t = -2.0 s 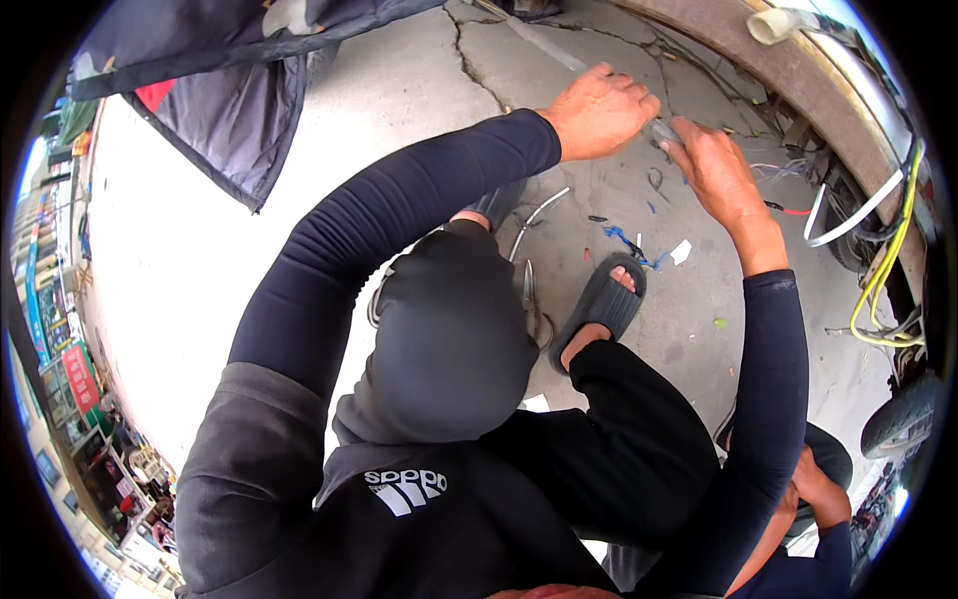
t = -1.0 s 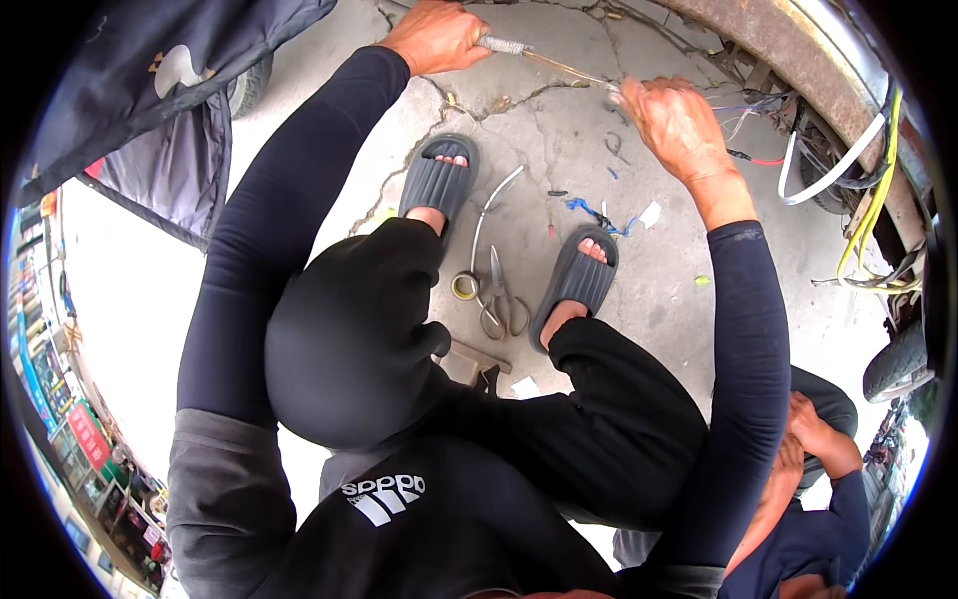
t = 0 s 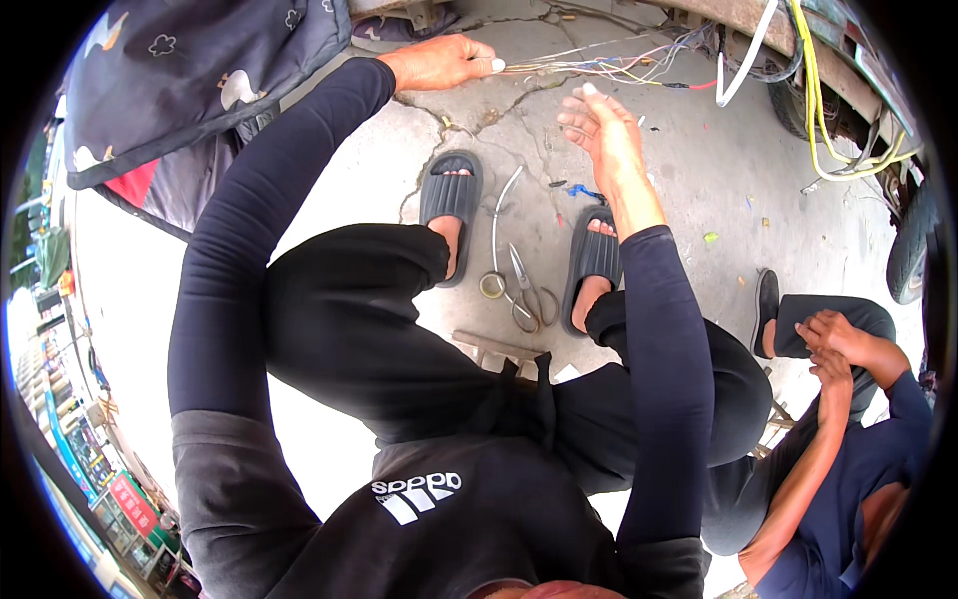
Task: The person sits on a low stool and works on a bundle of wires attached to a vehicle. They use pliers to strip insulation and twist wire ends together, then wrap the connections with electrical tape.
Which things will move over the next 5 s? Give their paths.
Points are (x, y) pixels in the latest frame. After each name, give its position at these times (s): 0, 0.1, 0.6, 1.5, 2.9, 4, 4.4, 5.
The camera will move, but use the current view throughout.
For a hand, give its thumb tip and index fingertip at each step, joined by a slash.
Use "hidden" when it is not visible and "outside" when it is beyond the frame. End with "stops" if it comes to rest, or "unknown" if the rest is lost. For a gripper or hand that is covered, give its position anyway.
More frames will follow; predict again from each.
bundle of thin colored wires with grey sleeve: (587, 67) (592, 69) (610, 68) (610, 54) (599, 52) (597, 48) (597, 45) (584, 37)
left hand: (505, 69)/(478, 78) (508, 71)/(479, 80) (522, 62)/(495, 71) (538, 58)/(517, 52) (533, 63)/(508, 67) (543, 58)/(520, 62) (540, 51)/(523, 62) (523, 39)/(522, 51)
right hand: (584, 89)/(573, 96) (595, 77)/(583, 89) (600, 78)/(592, 89) (571, 69)/(564, 76) (539, 75)/(538, 80) (559, 52)/(560, 50) (573, 51)/(565, 52) (562, 59)/(555, 59)

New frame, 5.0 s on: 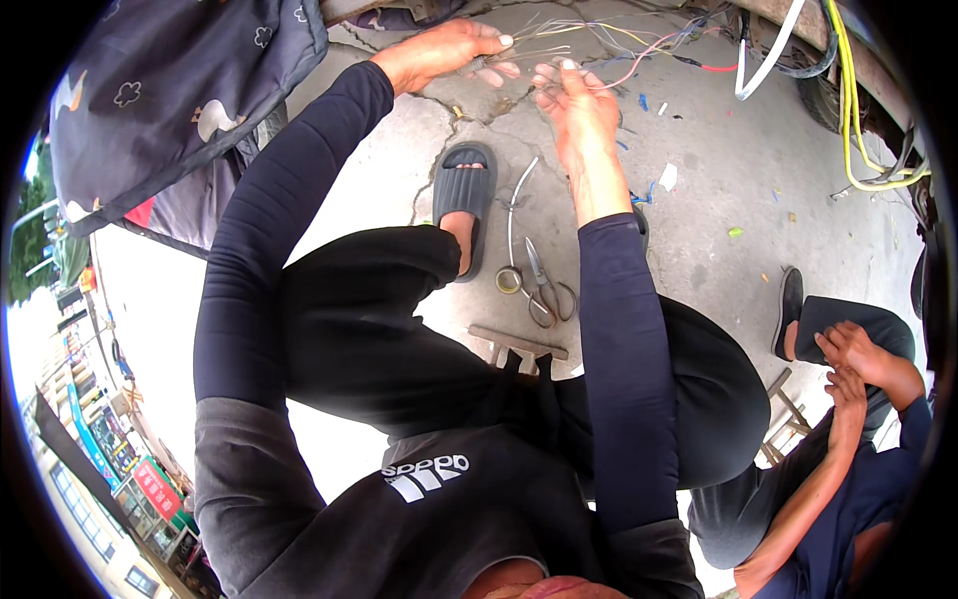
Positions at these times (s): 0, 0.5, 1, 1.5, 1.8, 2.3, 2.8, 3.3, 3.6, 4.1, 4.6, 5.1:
bundle of thin colored wires with grey sleeve: (587, 37) (575, 45) (562, 57) (560, 55) (559, 56) (595, 90) (576, 112) (575, 254) (602, 282) (576, 119) (509, 103) (525, 63)
left hand: (514, 44)/(517, 56) (504, 54)/(501, 56) (473, 75)/(459, 57) (464, 70)/(455, 49) (462, 67)/(457, 46) (507, 107)/(520, 84) (482, 136)/(491, 116) (424, 265)/(437, 231) (443, 295)/(449, 254) (461, 151)/(467, 131) (428, 134)/(440, 116) (435, 78)/(422, 109)
right hand: (562, 65)/(555, 64) (515, 58)/(512, 59) (530, 52)/(521, 61) (532, 47)/(526, 56) (513, 73)/(518, 63) (552, 102)/(536, 101) (513, 118)/(514, 122) (465, 277)/(461, 258) (482, 308)/(474, 299) (522, 147)/(506, 145) (481, 153)/(478, 128) (468, 104)/(457, 66)

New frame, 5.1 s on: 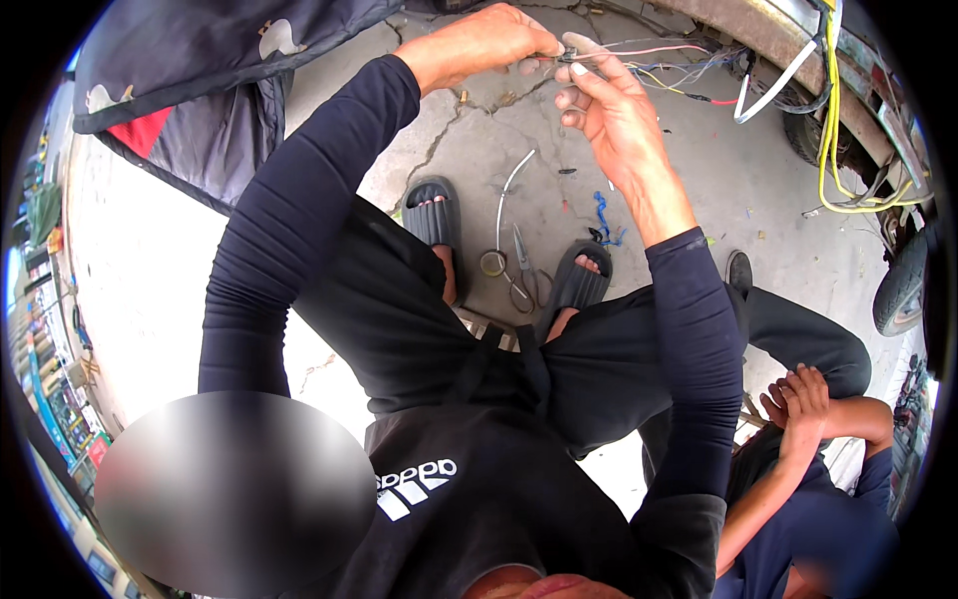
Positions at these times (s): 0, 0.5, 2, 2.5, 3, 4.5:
bundle of thin colored wires with grey sleeve: (623, 57) (614, 60) (617, 76) (631, 84) (631, 76) (601, 84)
left hand: (553, 46)/(535, 65) (543, 56)/(531, 71) (548, 89)/(554, 71) (569, 89)/(560, 77) (574, 66)/(569, 66) (487, 78)/(462, 72)
right hand: (578, 72)/(567, 44) (569, 67)/(559, 62) (598, 88)/(598, 103) (595, 88)/(586, 96) (597, 84)/(587, 78) (578, 119)/(566, 123)

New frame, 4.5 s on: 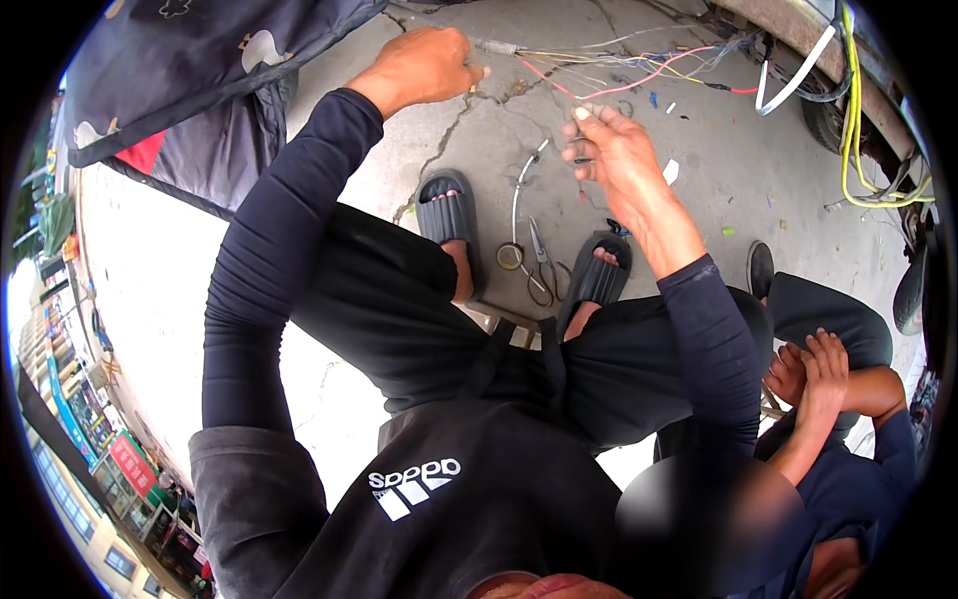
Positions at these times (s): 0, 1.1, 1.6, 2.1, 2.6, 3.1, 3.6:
bundle of thin colored wires with grey sleeve: (606, 70) (652, 54) (663, 54) (651, 43) (627, 46) (635, 42) (660, 53)
left hand: (478, 71)/(452, 66) (585, 65)/(580, 60) (605, 68)/(595, 60) (585, 48)/(578, 59) (578, 57)/(580, 56) (584, 55)/(566, 62) (569, 63)/(558, 60)
right hand: (581, 112)/(570, 116) (624, 76)/(623, 74) (621, 117)/(619, 112) (623, 37)/(619, 56) (615, 40)/(612, 60) (626, 36)/(619, 53) (581, 82)/(607, 29)

